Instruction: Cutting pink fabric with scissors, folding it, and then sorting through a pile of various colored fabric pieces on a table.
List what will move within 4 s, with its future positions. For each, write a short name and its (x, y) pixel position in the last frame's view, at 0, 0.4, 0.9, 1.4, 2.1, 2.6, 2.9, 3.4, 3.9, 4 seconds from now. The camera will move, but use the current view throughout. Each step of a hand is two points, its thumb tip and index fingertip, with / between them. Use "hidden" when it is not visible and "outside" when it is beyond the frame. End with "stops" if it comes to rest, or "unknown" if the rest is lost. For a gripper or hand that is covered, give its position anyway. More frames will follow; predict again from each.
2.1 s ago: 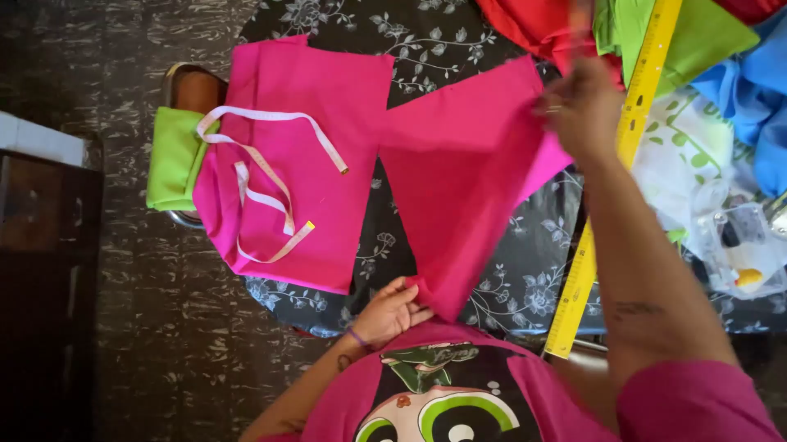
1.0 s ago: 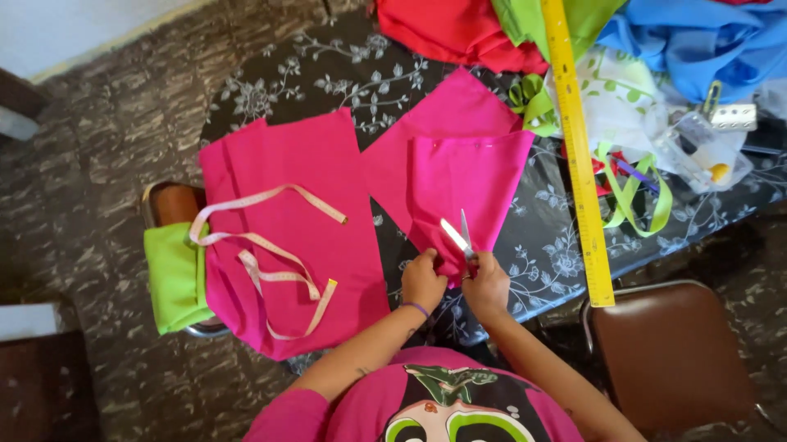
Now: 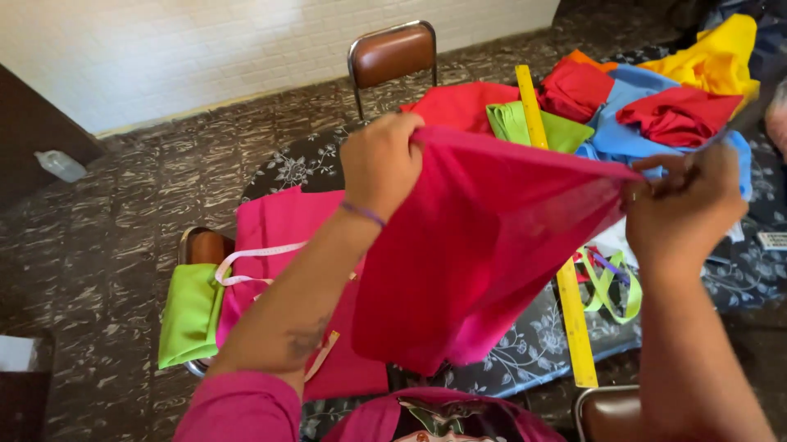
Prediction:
folded pink fabric piece: (473, 233) (492, 184) (430, 284) (435, 292) (432, 300) (429, 292) (433, 291) stops
metal scissors: (695, 157) (716, 174) (508, 333) (525, 342) (490, 253) (477, 241) (500, 238) (523, 279) stops
left hand: (410, 141)/(418, 139) (384, 141)/(401, 129) (373, 327)/(377, 328) (371, 336)/(378, 325) (413, 250)/(409, 250) (402, 235)/(393, 240) (433, 199)/(425, 210) (439, 228)/(436, 224) (433, 237)/(429, 238) (439, 227)/(433, 227)
right hand: (659, 190)/(678, 188) (673, 178)/(700, 183) (510, 346)/(517, 341) (510, 355)/(526, 357) (472, 268)/(485, 266) (456, 260)/(470, 258) (490, 271)/(502, 263) (510, 324)/(518, 322) (430, 340)/(432, 347) (437, 339)/(438, 343)

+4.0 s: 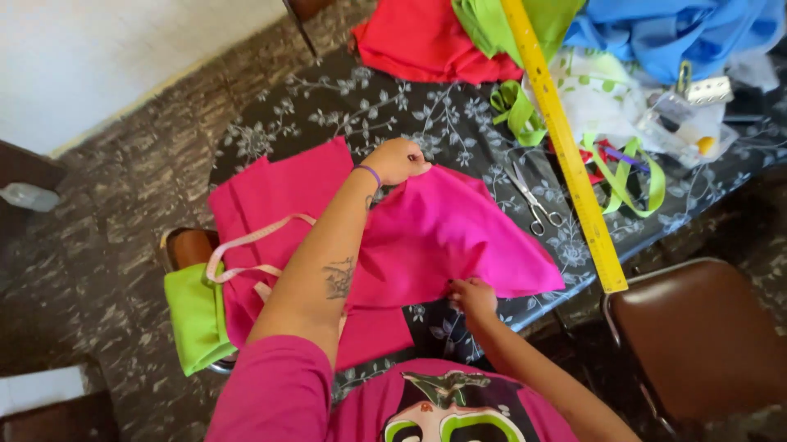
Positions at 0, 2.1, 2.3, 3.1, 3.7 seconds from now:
folded pink fabric piece: (443, 239) (532, 350) (515, 365) (515, 257) (501, 236)
left hand: (427, 168)/(421, 169) (261, 212)/(241, 189) (248, 229)/(239, 216) (227, 196)/(228, 222) (209, 158)/(221, 158)

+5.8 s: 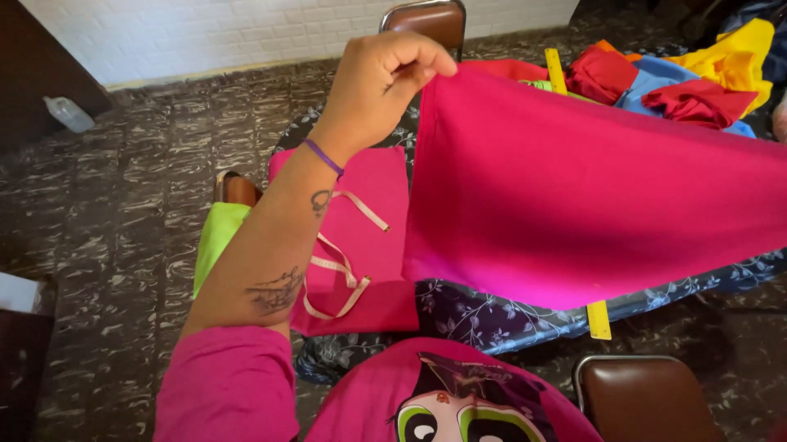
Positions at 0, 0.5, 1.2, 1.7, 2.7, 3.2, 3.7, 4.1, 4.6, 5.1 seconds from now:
folded pink fabric piece: (578, 190) (551, 186) (537, 210) (537, 212) (462, 208) (455, 226) (454, 226) (452, 226) (457, 221) (457, 221)
left hand: (429, 63)/(451, 73) (410, 61)/(431, 66) (396, 66)/(416, 71) (433, 77)/(428, 70) (384, 272)/(381, 271) (376, 288)/(369, 284) (374, 290)/(367, 285) (366, 292)/(361, 288) (432, 336)/(443, 295) (417, 359)/(426, 313)

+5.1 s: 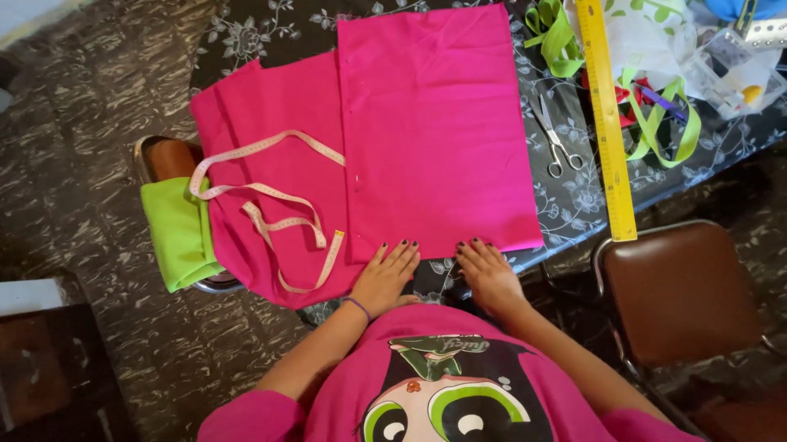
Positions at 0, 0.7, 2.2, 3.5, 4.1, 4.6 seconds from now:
metal scissors: (553, 138) (553, 138) (553, 138) (554, 138) (552, 153) (554, 164)
left hand: (420, 303)/(421, 253) (380, 294)/(368, 263) (405, 262)/(395, 266) (520, 291)/(524, 245) (527, 284)/(540, 244) (534, 284)/(535, 241)
right hand: (458, 270)/(456, 254) (540, 256)/(539, 246) (525, 253)/(527, 251) (572, 172)/(576, 152) (585, 177)/(583, 170) (593, 193)/(584, 179)

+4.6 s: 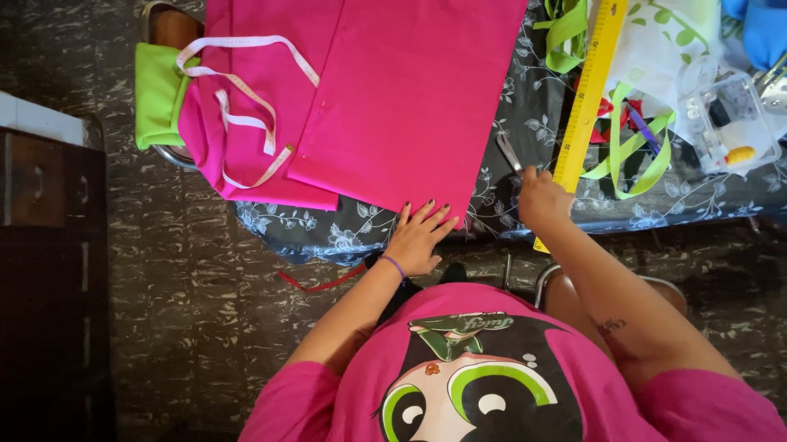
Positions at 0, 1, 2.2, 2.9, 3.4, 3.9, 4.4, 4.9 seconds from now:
metal scissors: (513, 160) (513, 172) (513, 243) (500, 245) (496, 245) (503, 251) (535, 161) (531, 159)
left hand: (438, 259)/(456, 221) (429, 257)/(453, 223) (436, 256)/(455, 225) (435, 258)/(455, 226) (436, 259)/(456, 226) (438, 260)/(456, 222) (329, 183)/(301, 167) (315, 170)/(309, 168)
right hand: (533, 199)/(532, 183) (533, 211)/(534, 195) (546, 261)/(535, 240) (530, 263)/(524, 244) (527, 259)/(521, 245) (536, 265)/(528, 252) (551, 185)/(547, 184) (455, 210)/(466, 209)

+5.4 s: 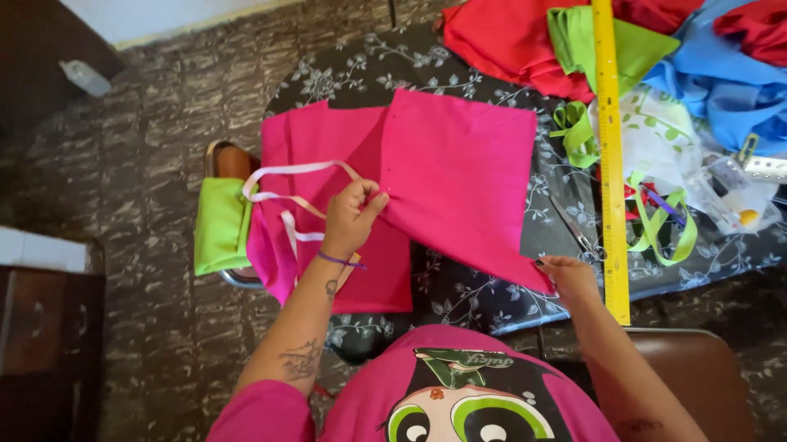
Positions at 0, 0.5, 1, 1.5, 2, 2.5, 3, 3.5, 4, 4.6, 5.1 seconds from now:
folded pink fabric piece: (461, 182) (490, 223) (458, 223) (456, 216) (459, 211) (447, 224) (479, 205) (481, 91) (473, 199) stops
left hand: (385, 195)/(378, 196) (357, 124)/(355, 121) (471, 73)/(449, 46) (506, 290)/(502, 268) (512, 277)/(504, 271) (470, 249)/(464, 245) (405, 146)/(419, 147) (359, 151)/(374, 138) (395, 253)/(405, 242) (435, 285)/(452, 254) (445, 290)/(453, 265)
right hand: (544, 270)/(542, 264) (644, 250)/(654, 240) (544, 281)/(537, 274) (506, 272)/(512, 279) (509, 265)/(510, 255) (538, 255)/(541, 251) (583, 171)/(562, 162) (634, 149)/(622, 136) (553, 258)/(542, 247) (576, 256)/(579, 232) (580, 281)/(590, 266)

